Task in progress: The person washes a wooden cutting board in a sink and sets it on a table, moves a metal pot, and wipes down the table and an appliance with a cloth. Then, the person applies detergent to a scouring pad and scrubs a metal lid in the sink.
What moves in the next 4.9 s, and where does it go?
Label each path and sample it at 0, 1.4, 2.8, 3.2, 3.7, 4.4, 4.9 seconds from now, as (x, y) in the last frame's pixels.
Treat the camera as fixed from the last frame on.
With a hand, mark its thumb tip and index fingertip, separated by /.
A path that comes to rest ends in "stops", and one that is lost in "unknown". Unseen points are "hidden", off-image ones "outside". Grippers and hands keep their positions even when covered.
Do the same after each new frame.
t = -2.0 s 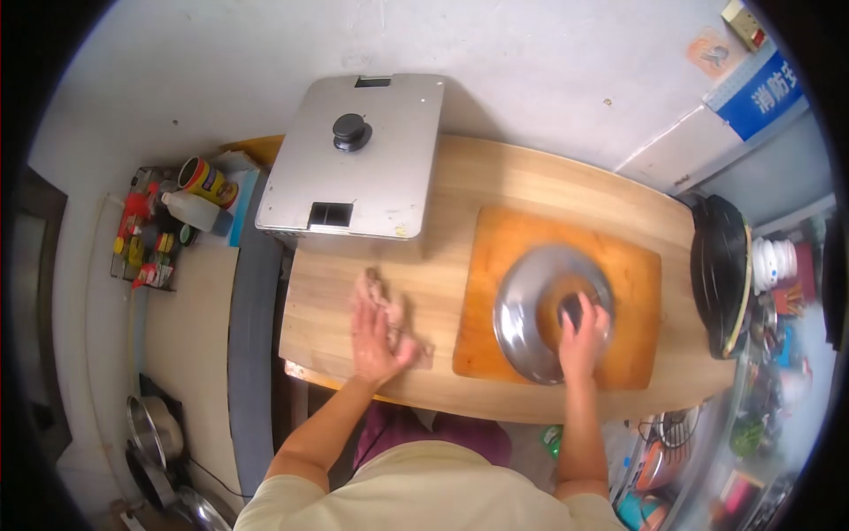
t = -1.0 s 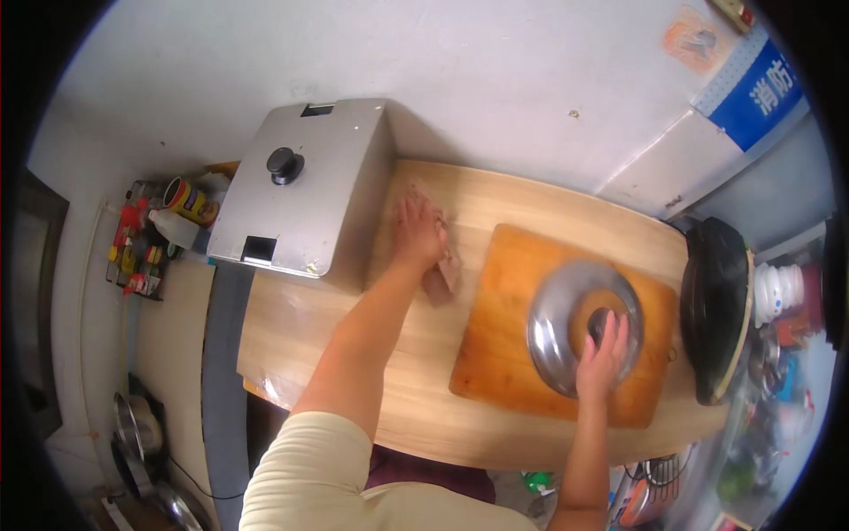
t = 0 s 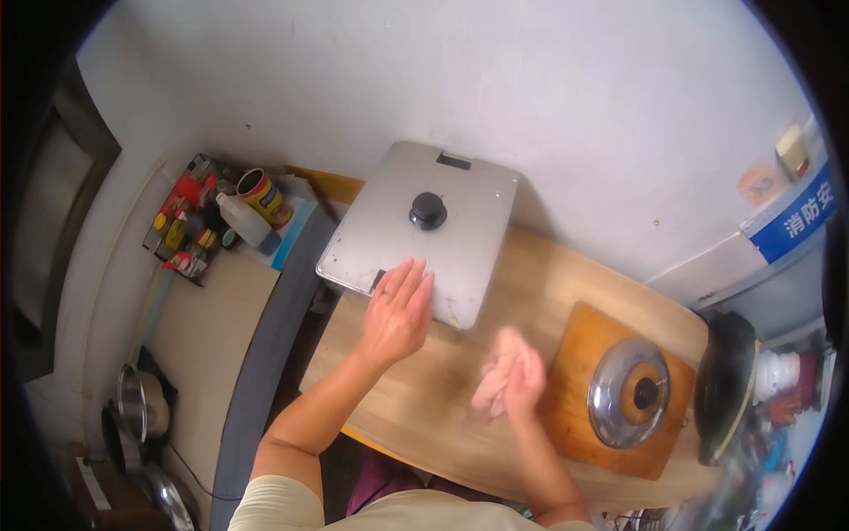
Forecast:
pink cloth: (496, 374) (451, 282) (471, 331) (499, 262) (465, 335) (480, 350) (391, 328)
left hand: (421, 304)/(431, 278) (419, 290)/(423, 256) (439, 280)/(448, 260) (441, 282)/(445, 259) (435, 285)/(448, 260) (424, 290)/(439, 260) (335, 332)/(343, 310)
right hand: (509, 359)/(514, 346) (448, 305)/(451, 288) (474, 323)/(470, 311) (504, 248)/(503, 236) (470, 343)/(473, 327) (451, 363)/(461, 341) (363, 347)/(370, 327)

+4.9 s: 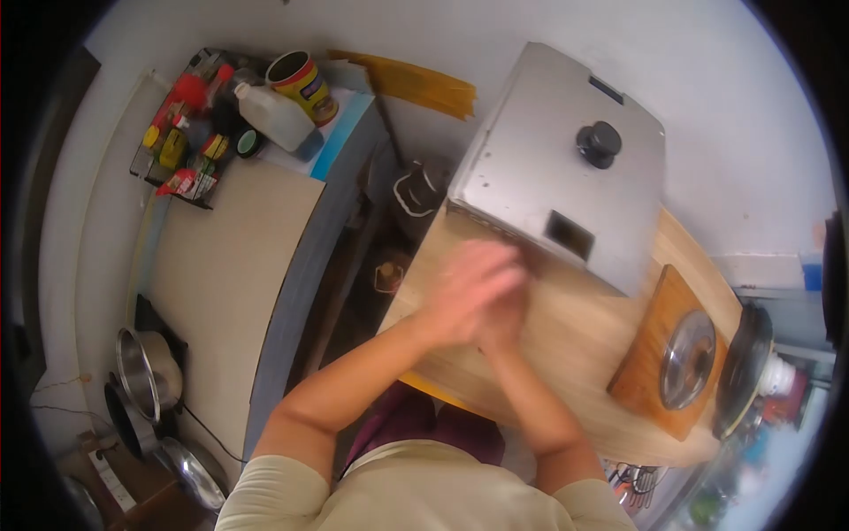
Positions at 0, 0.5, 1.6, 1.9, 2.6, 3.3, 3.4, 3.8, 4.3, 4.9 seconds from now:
pink cloth: (511, 272) (417, 241) (418, 449) (375, 502) outside (357, 518) (360, 507) (364, 485) (367, 479) (381, 483)
beige rag: hidden hidden (323, 385) (323, 385) (323, 385) (323, 385) (323, 385) (323, 385) (332, 400) (390, 482)
black power cord with plug: hidden hidden hidden hidden hidden (298, 525) (298, 525) (318, 472) (348, 471) (355, 461)
left hand: (481, 292)/(509, 266) (374, 311)/(377, 293) (407, 457)/(403, 443) (373, 505)/(373, 499) outside (360, 521)/(357, 518) (363, 512)/(361, 509) (369, 490)/(367, 486) (371, 483)/(370, 479) (382, 491)/(385, 486)
right hand: (470, 294)/(481, 269) (411, 274)/(410, 251) (431, 447)/(415, 443) (405, 504)/(382, 499) outside (347, 453)/(346, 448) (347, 440)/(345, 435) (336, 425)/(326, 418) (336, 414)/(327, 409) (361, 457)/(358, 454)

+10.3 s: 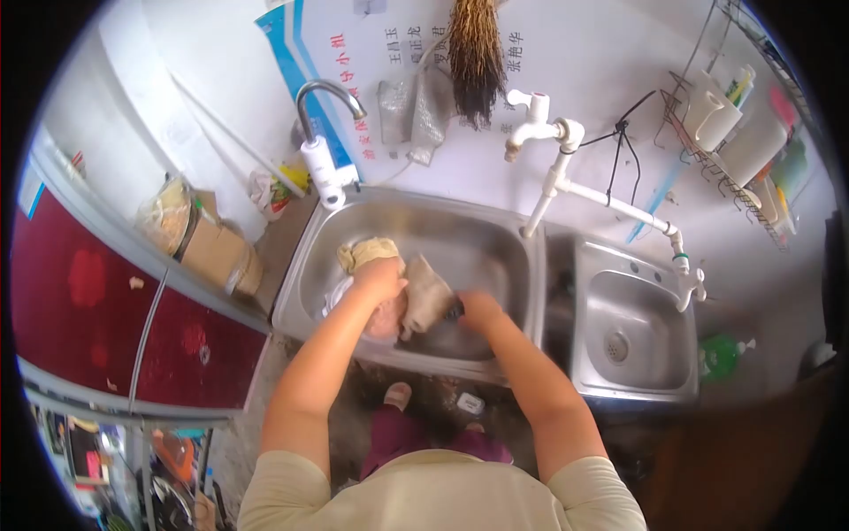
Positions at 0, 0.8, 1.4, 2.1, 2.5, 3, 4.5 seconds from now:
steel wool scouring pad: (454, 308) (520, 207) (493, 208) (485, 280) (542, 295) (669, 451) (728, 351)
left hand: (404, 283)/(400, 261) (528, 111)/(539, 98) (530, 100)/(537, 96) (461, 260)/(461, 260) (549, 301)/(554, 299) (677, 451)/(673, 450) (730, 350)/(733, 349)
right hand: (462, 318)/(460, 298) (513, 216)/(528, 195) (500, 202)/(501, 196) (477, 291)/(493, 274) (525, 338)/(569, 299) (656, 484)/(658, 482) (745, 334)/(741, 329)

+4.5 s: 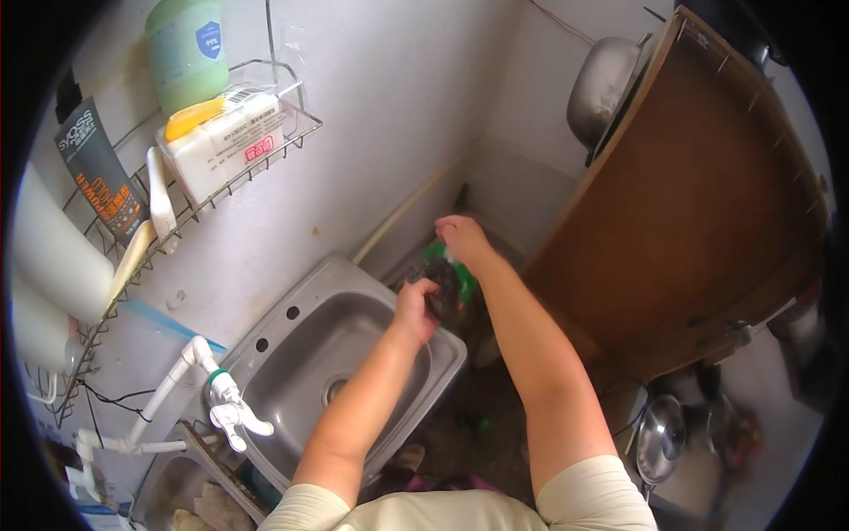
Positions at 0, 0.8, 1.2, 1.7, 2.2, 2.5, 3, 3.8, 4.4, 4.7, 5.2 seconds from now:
steel wool scouring pad: (435, 285) (454, 324) (637, 476) outside hidden hidden hidden hidden hidden hidden hidden
left hand: (434, 285)/(441, 271) (456, 326)/(466, 313) (629, 474)/(635, 471) outside unknown
right hand: (444, 228)/(436, 225) (511, 274)/(499, 258) (642, 486)/(646, 474) outside unknown

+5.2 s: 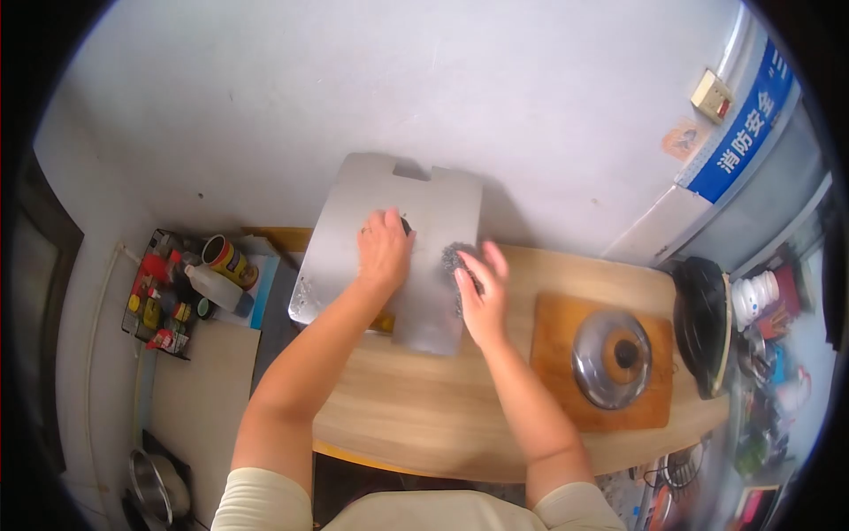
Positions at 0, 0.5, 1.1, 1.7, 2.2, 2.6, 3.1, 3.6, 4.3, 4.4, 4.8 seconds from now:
steel wool scouring pad: (459, 265) (595, 412) outside hidden hidden hidden hidden hidden hidden hidden hidden
rectangular metal lid with black knob: (391, 250) (534, 366) outside hidden hidden hidden hidden hidden hidden hidden hidden
left hand: (411, 239)/(395, 211) (556, 385)/(561, 350) outside unknown
right hand: (458, 274)/(462, 258) (583, 407)/(599, 391) outside unknown

